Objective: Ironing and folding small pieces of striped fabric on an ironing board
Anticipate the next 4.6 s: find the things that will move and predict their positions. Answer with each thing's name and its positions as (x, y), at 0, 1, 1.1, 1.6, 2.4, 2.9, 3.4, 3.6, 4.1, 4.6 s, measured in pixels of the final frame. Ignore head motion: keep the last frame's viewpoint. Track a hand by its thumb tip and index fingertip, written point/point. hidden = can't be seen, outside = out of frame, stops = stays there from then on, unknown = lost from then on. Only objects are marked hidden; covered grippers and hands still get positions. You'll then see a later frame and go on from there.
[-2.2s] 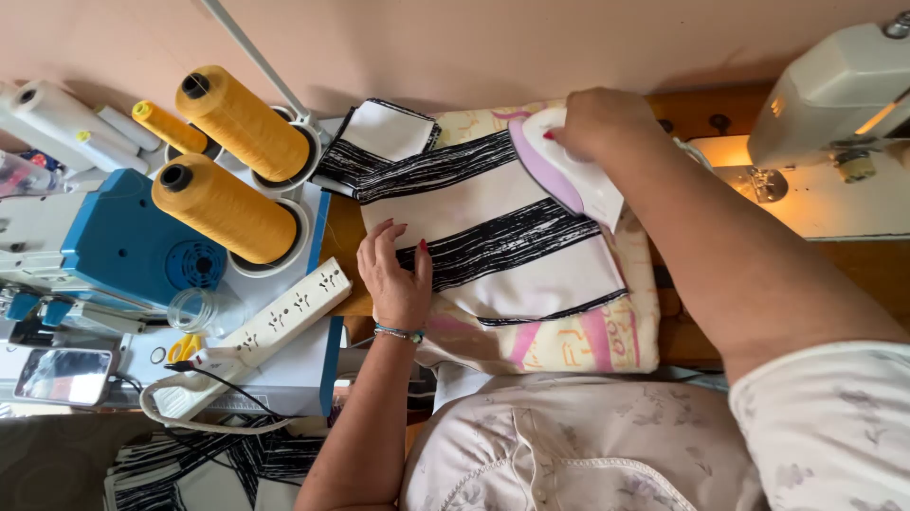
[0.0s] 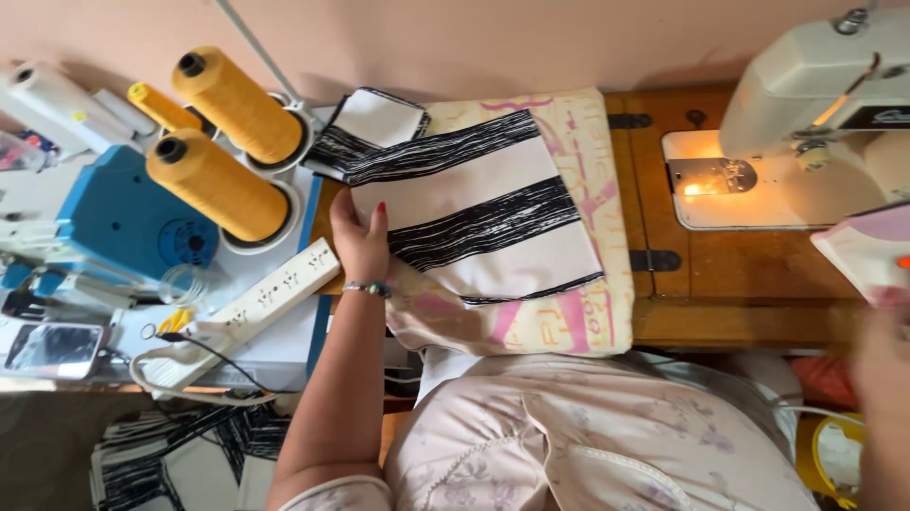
black and white striped fabric piece: (472, 216) (583, 328) (609, 367) (631, 395) (547, 170) (543, 288) (546, 270) stops
left hand: (382, 206)/(342, 189) (558, 317)/(551, 304) (592, 369)/(596, 328) (570, 458)/(540, 411) (380, 229)/(394, 213) (424, 329)/(432, 324) (438, 239)/(438, 223) (445, 241)/(436, 220) (447, 237)/(443, 217) (441, 230)/(436, 219)
right hand: (813, 291)/(830, 279) (695, 322)/(651, 299) (704, 353)/(655, 325) (679, 346)/(664, 314) (791, 220)/(774, 190) (690, 321)/(678, 301) (639, 227)/(645, 211) (633, 228)/(641, 205) (628, 232)/(638, 211) (642, 232)/(644, 214)

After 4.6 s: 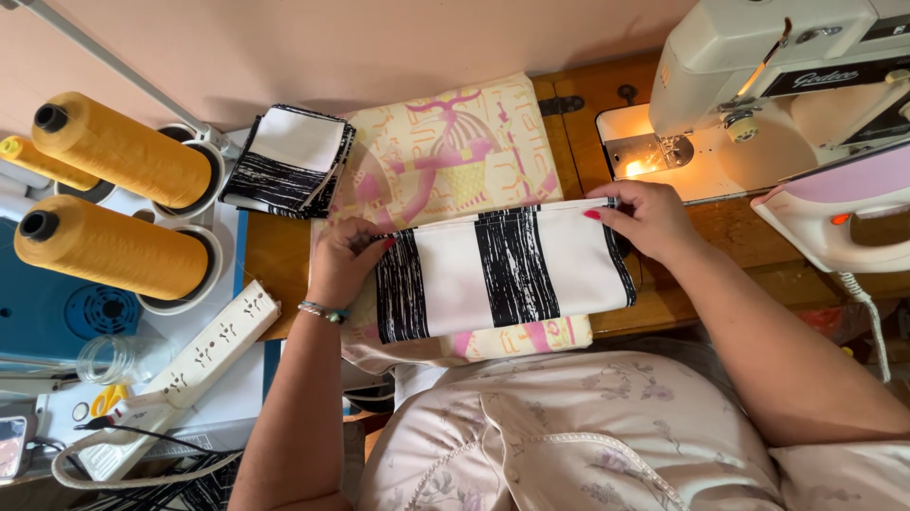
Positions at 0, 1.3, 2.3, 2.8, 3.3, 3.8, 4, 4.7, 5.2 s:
white and lilac clothes iron: (842, 217) (842, 217) (842, 217) (842, 217) (842, 217) (728, 194) (495, 243) (444, 222) (460, 251)
black and white striped fabric piece: (503, 267) outside (446, 254) (449, 248) (435, 254) (332, 371) stops
left hand: (388, 243)/(381, 231) (514, 324)/(523, 254) (425, 210)/(414, 224) (419, 205)/(411, 217) (413, 206)/(397, 202) (431, 325)/(410, 298) (447, 330)/(440, 314) (445, 320)/(445, 315) (441, 323)/(442, 318)
right hand: (595, 214)/(594, 195) (530, 302)/(531, 254) (495, 187)/(483, 162) (560, 246)/(552, 219) unknown

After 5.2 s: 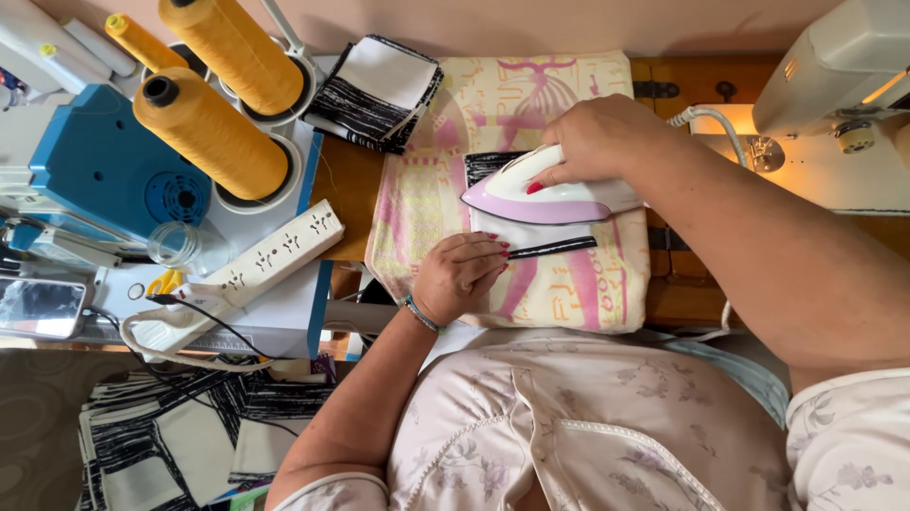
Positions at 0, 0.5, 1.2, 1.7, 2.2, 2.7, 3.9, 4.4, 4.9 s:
white and lilac clothes iron: (550, 192) (545, 219) (542, 226) (530, 240) (526, 242) (525, 241) hidden hidden (843, 214)
black and white striped fabric piece: (529, 227) (529, 227) (529, 227) (529, 227) (529, 227) (529, 227) (529, 227) (540, 190) (576, 162)
left hand: (506, 264)/(506, 260) (450, 184)/(467, 155) (444, 181)/(469, 161) (400, 165)/(432, 140) (397, 163)/(430, 143) (400, 162)/(431, 144) (444, 167)/(448, 154) (500, 173)/(447, 141) (483, 180)/(507, 149)
right hand: (534, 192)/(557, 162) (534, 210)/(559, 189) (534, 222)/(562, 197) (511, 223)/(537, 205) stops

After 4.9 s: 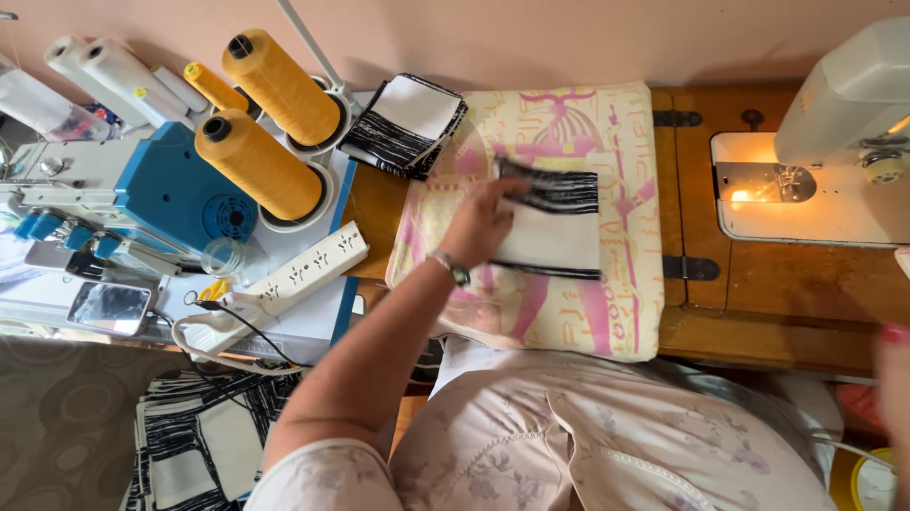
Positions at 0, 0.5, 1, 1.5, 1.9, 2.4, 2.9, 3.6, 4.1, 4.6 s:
black and white striped fabric piece: (546, 219) (429, 83) (413, 101) (413, 105) (415, 99) (409, 94) (417, 89) (406, 100) (412, 108) (406, 110)
left hand: (502, 216)/(526, 187) (394, 82)/(442, 59) (373, 111)/(399, 75) (424, 107)/(426, 102) (425, 131)/(420, 76) (440, 89)/(420, 76) (400, 101)/(388, 91) (435, 117)/(442, 55) (413, 87)/(420, 75) (406, 148)/(408, 141)
right hand: (890, 333)/(883, 318) (802, 303)/(822, 289) (794, 300)/(804, 291) (793, 303)/(802, 295) (790, 303)/(798, 294) stops

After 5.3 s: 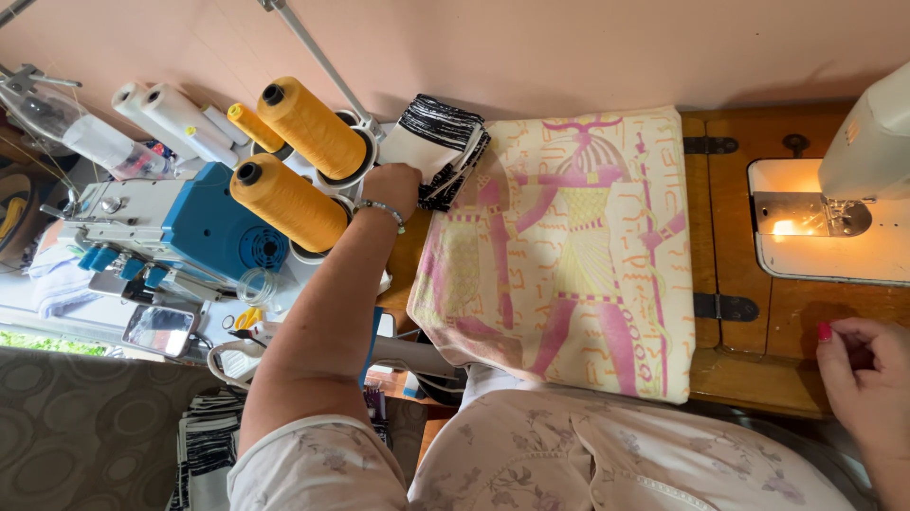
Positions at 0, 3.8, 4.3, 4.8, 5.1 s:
black and white striped fabric piece: hidden (198, 469) (109, 449) (493, 410) (591, 407)
left hand: (401, 188)/(409, 189) (167, 488)/(168, 493) (77, 481)/(79, 472) (427, 383)/(436, 360) (577, 349)/(600, 318)

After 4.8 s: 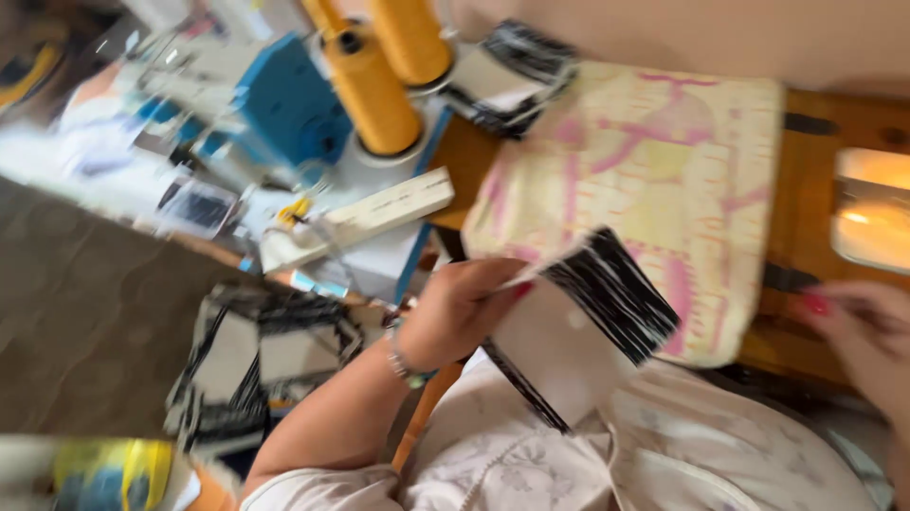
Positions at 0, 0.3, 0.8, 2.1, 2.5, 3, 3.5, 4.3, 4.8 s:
black and white striped fabric piece: (580, 326) (663, 344) (695, 302) outside (855, 175) (733, 255) (733, 246) (766, 283) (719, 286)
left hand: (518, 293)/(527, 274) (662, 288)/(691, 261) (647, 264)/(642, 239) (549, 216)/(552, 193) (547, 220)/(552, 200) (549, 221)/(556, 208) (552, 221)/(560, 215) stops
right hand: (814, 311)/(800, 290) (725, 317)/(730, 252) (741, 295)/(749, 269) outside (806, 209)/(815, 200) (745, 202)/(761, 204) (720, 209)/(715, 197) (767, 226)/(764, 214) (744, 250)/(746, 244)

